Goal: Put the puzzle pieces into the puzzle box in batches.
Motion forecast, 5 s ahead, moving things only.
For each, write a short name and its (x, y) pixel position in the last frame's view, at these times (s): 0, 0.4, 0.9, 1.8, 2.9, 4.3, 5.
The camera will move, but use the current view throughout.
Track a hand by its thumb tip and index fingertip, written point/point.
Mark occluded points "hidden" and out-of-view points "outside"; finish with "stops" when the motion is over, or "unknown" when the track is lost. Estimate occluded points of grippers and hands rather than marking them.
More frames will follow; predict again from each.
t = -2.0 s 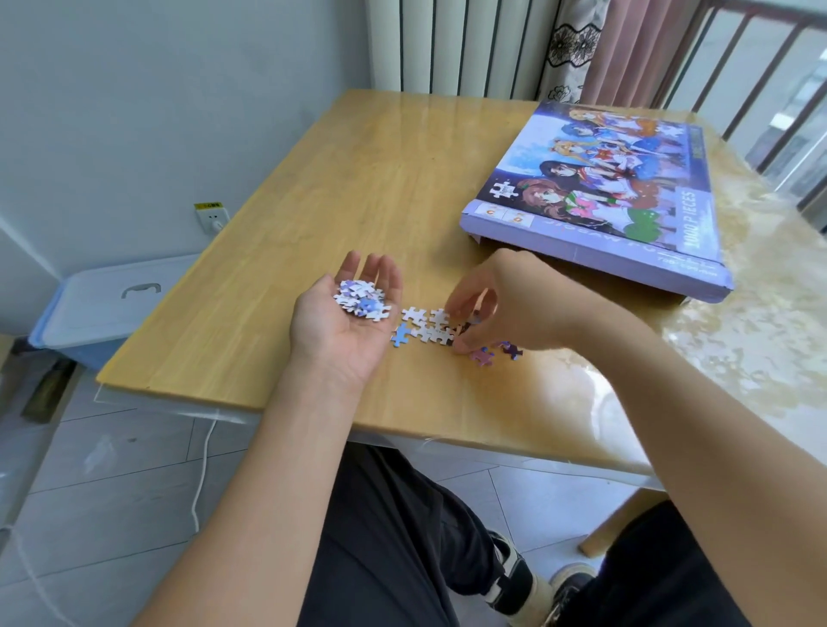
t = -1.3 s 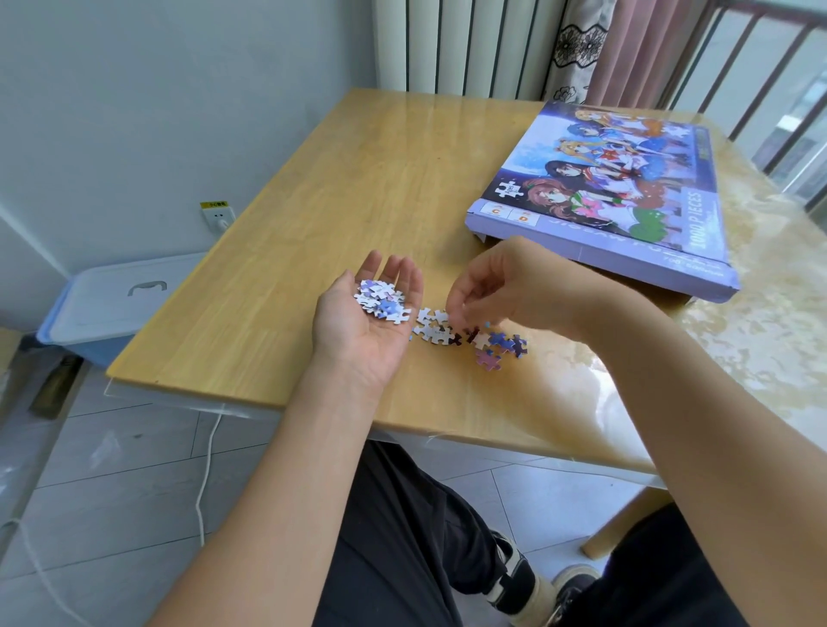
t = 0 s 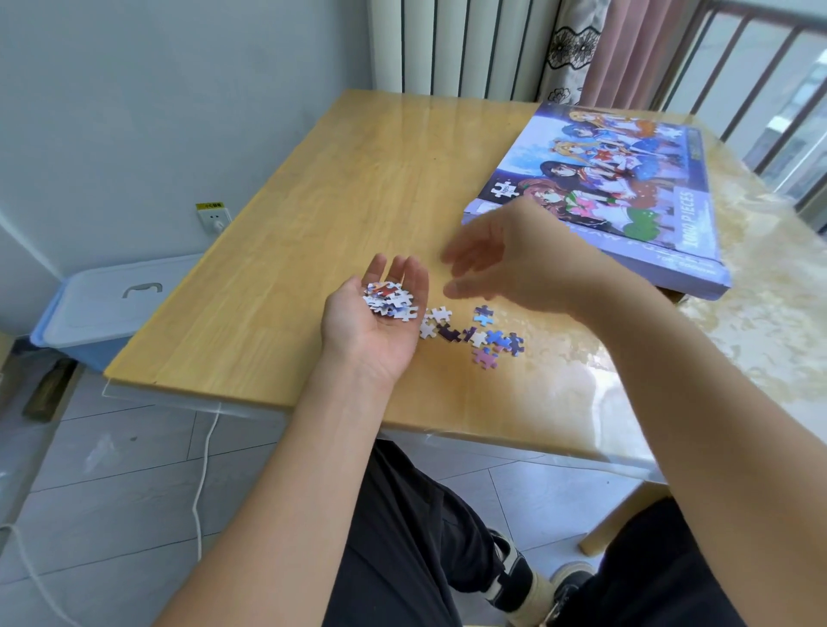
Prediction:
handful of puzzle pieces: (390, 301) (386, 300) (387, 301) (404, 302) (418, 310) (431, 306) (428, 307)
pink puzzle piece: (485, 357) (462, 340) stops
blue patterned puzzle piece: (483, 314) (483, 314) (478, 320) (395, 284) hidden hidden hidden
bright blue puzzle piece: (498, 340) (498, 340) (498, 340) (498, 340) (489, 326) (433, 288) hidden
left hand: (364, 276)/(394, 256) (361, 272)/(394, 253) (362, 272)/(398, 254) (378, 274)/(413, 257) (392, 279)/(428, 262) (407, 275)/(444, 258) (403, 275)/(440, 259)
right hand: (441, 293)/(445, 265) (460, 347)/(472, 309) (479, 326)/(472, 312) (431, 267)/(433, 248) (499, 333)/(494, 305) (516, 363)/(518, 336) (515, 362)/(507, 329)

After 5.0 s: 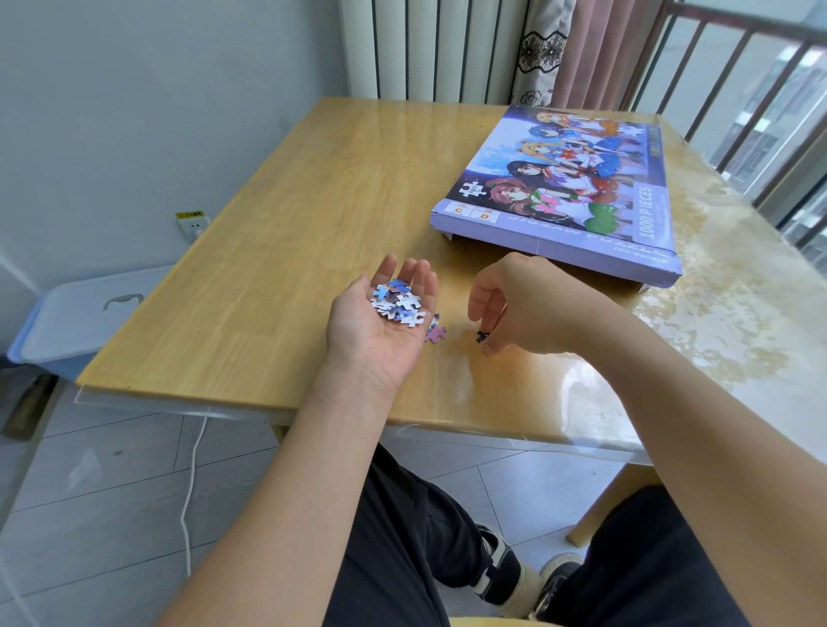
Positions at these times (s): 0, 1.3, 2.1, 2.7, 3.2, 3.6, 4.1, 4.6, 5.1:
handful of puzzle pieces: (398, 304) (385, 301) (335, 304) (288, 301) (309, 303) (309, 300) (315, 302) (303, 306) (302, 306)
pink puzzle piece: (435, 334) (435, 334) (352, 306) (288, 285) (310, 288) (311, 285) (316, 287) (304, 291) (301, 293)
left hand: (373, 274)/(407, 257) (356, 275)/(388, 255) (305, 280)/(336, 257) (258, 281)/(287, 253) (277, 282)/(309, 257) (279, 280)/(309, 255) (283, 283)/(315, 255) (273, 284)/(302, 259) (270, 286)/(299, 260)
right hand: (483, 353)/(475, 323) (413, 259)/(414, 239) (419, 329)/(421, 306) (352, 344)/(347, 315) (360, 336)/(370, 314) (363, 332)/(382, 289) (366, 334)/(383, 290) (364, 333)/(379, 304) (364, 335)/(370, 306)

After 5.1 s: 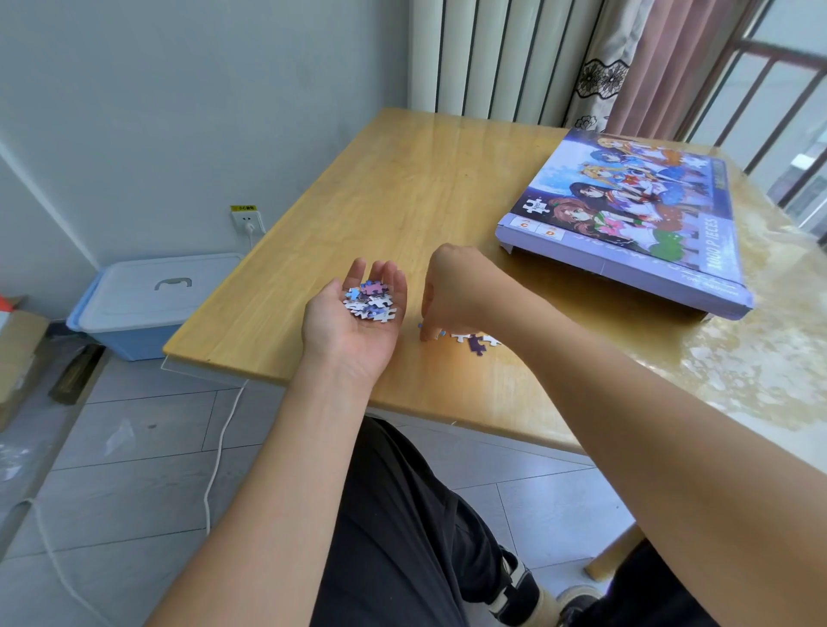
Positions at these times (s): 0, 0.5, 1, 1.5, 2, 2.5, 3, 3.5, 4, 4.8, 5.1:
handful of puzzle pieces: (370, 301) (399, 303) (410, 304) (409, 304) (427, 304) (403, 300) (405, 302) (403, 299) (404, 301) (400, 300) (421, 298)
light blue puzzle piece: (438, 334) (399, 276) (419, 279) (419, 281) hidden hidden hidden hidden hidden hidden hidden
white puzzle piece: (460, 337) (460, 337) (460, 337) (463, 332) (442, 283) hidden hidden hidden hidden hidden hidden
white puzzle piece: hidden (478, 318) (478, 318) (478, 318) (478, 318) (476, 314) (470, 300) (464, 284) (457, 266) hidden hidden
left hand: (343, 280)/(373, 258) (374, 282)/(407, 262) (390, 279)/(418, 263) (388, 279)/(416, 264) (402, 281)/(432, 262) (381, 280)/(411, 260) (381, 280)/(410, 261) (379, 278)/(409, 259) (378, 278)/(410, 261) (376, 278)/(406, 258) (398, 276)/(429, 258)
right hand: (424, 335)/(432, 308) (448, 261)/(453, 248) (480, 322)/(477, 321) (461, 335)/(463, 322) (460, 257)/(461, 249) (475, 326)/(484, 310) (467, 324)/(488, 305) (473, 320)/(506, 305) (450, 276)/(467, 262) (470, 317)/(472, 305) (485, 328)/(481, 315)

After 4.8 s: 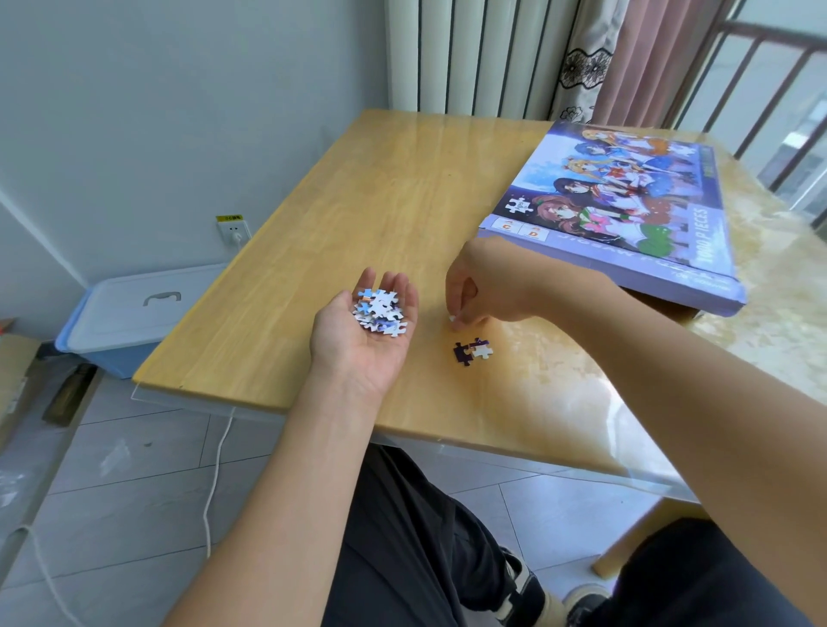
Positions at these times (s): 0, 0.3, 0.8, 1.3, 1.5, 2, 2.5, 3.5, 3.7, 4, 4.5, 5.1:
handful of puzzle pieces: (380, 313) (416, 308) (454, 307) (470, 308) (451, 312) (434, 314) (428, 318) (444, 317) (412, 312) (415, 315) (439, 312) (452, 314)
black puzzle piece: (463, 353) (463, 353) (463, 353) (463, 353) (463, 353) (463, 353) (463, 353) (463, 353) (463, 353) (458, 345) (468, 337) (474, 291)
white puzzle piece: (482, 350) (482, 350) (482, 350) (482, 350) (482, 350) (480, 349) (458, 327) (417, 285) hidden hidden hidden hidden
left hand: (353, 291)/(383, 268) (376, 288)/(407, 267) (395, 284)/(425, 264) (410, 287)/(440, 266) (397, 289)/(425, 268) (385, 290)/(416, 269) (385, 292)/(416, 270) (400, 295)/(428, 271) (385, 295)/(400, 269) (377, 293)/(404, 271) (385, 289)/(418, 268) (401, 290)/(430, 270)
right hand: (454, 325)/(455, 313) (470, 336)/(465, 323) (473, 331)/(470, 315) (480, 248)/(476, 235) (487, 363)/(487, 335) (482, 360)/(488, 338) (488, 354)/(489, 337) (447, 268)/(451, 256) (457, 337)/(469, 320) (449, 363)/(475, 334) (467, 348)/(472, 333) (478, 297)/(493, 282)

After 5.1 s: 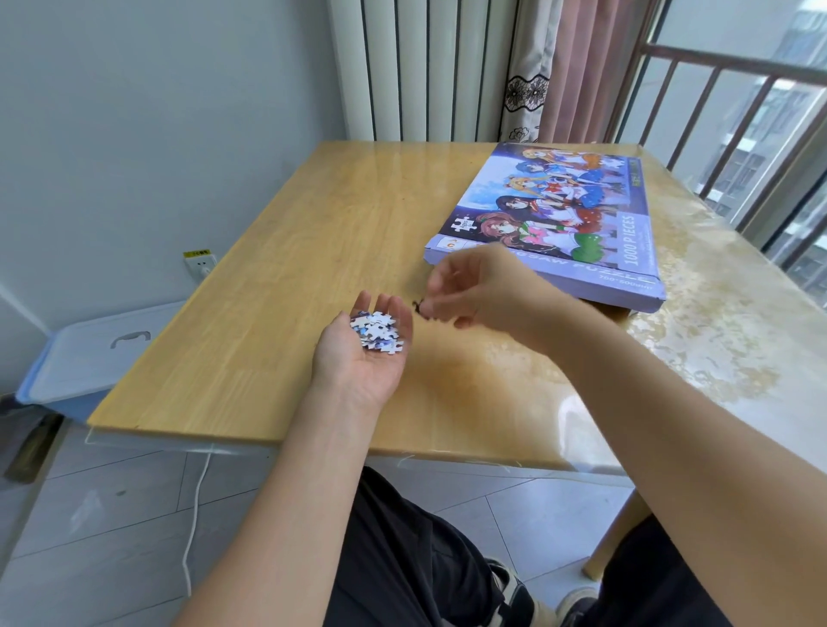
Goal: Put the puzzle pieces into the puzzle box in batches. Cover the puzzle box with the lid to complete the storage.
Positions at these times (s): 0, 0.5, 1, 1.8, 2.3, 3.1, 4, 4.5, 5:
purple jigsaw puzzle box: (556, 220) (555, 209) (562, 188) (567, 177) (567, 170) (564, 181) (587, 61) (572, 91) (559, 102)
handful of puzzle pieces: (377, 332) (498, 310) (587, 202) (628, 180) (629, 183) (629, 183) hidden hidden hidden
left hand: (354, 313)/(379, 291) (455, 303)/(478, 281) (516, 227)/(526, 217) (496, 175)/(528, 150) (460, 153)/(486, 137) (418, 189)/(470, 156) outside outside outside
right hand: (423, 314)/(435, 299) (589, 295)/(575, 260) (634, 194)/(621, 212) (651, 177)/(621, 191) (648, 168)/(621, 183) (638, 175)/(609, 192) outside outside outside

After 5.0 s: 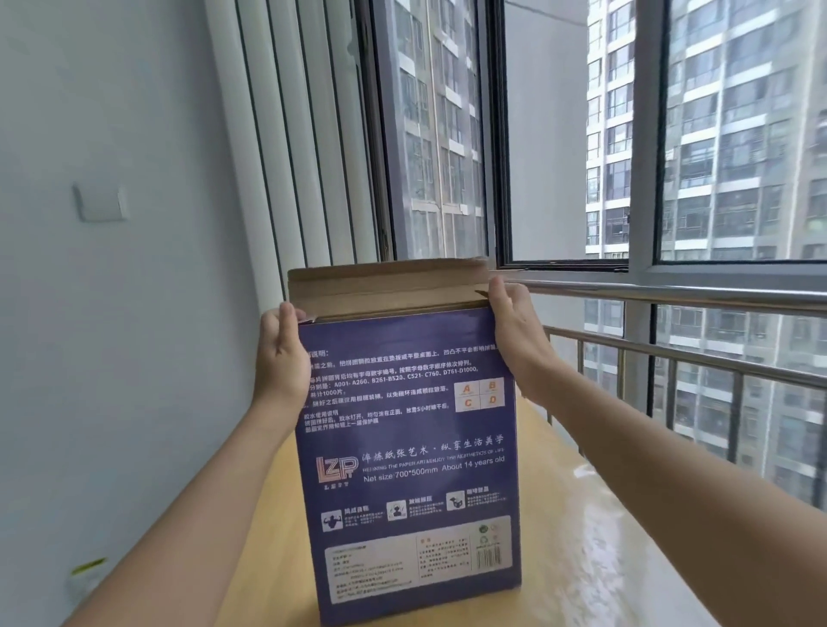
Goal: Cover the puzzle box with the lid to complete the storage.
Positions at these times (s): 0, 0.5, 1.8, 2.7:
left hand: (289, 297)/(311, 314) (305, 308)/(304, 308) (299, 317)/(300, 333) (320, 464)/(320, 436)
right hand: (499, 271)/(484, 293) (479, 300)/(470, 285) (482, 299)/(482, 319) (498, 430)/(484, 418)

